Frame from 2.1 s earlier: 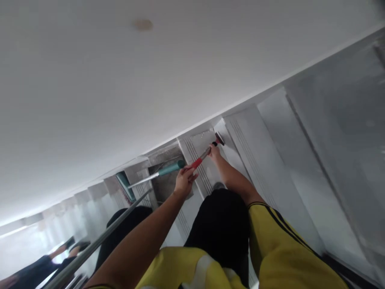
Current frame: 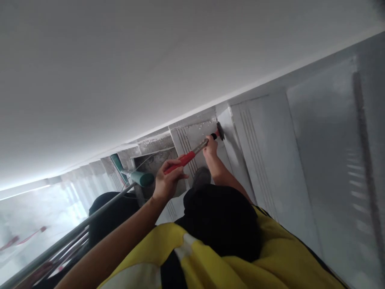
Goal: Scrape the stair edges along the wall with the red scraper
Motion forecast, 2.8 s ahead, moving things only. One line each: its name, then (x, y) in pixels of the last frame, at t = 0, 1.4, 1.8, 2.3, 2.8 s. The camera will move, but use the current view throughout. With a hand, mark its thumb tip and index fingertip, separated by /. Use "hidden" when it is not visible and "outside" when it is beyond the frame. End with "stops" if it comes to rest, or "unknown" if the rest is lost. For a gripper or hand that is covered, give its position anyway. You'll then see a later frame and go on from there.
red-handled scraper: (196, 151) (198, 163) (196, 163) (200, 167) (214, 171)
left hand: (182, 170)/(176, 167) (181, 194)/(182, 188) (176, 199)/(177, 192) (177, 207)/(180, 198) (184, 212)/(186, 202)
right hand: (206, 139)/(209, 142) (211, 149)/(214, 154) (210, 146)/(215, 151) (213, 138)/(218, 143) (235, 151)/(238, 157)

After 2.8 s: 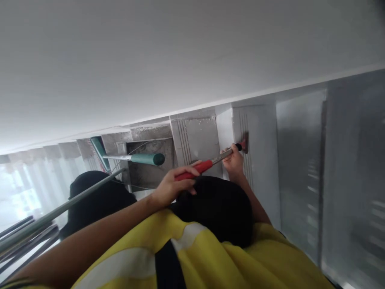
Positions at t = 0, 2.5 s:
red-handled scraper: (214, 161) (193, 153)
left hand: (189, 189)/(190, 183) (193, 172)/(193, 165)
right hand: (232, 147)/(233, 152) (201, 139)/(203, 144)

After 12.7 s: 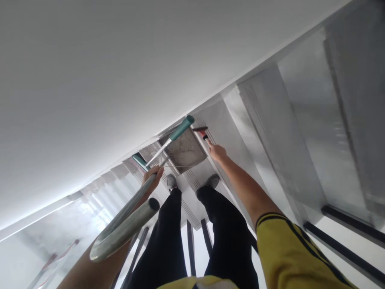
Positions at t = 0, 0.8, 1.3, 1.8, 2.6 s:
red-handled scraper: (210, 145) (215, 125) (216, 136) (202, 140) (225, 133)
right hand: (210, 147)/(209, 138) (214, 129)/(211, 122) (214, 140)/(213, 133) (202, 128)/(202, 132) (221, 118)/(223, 123)

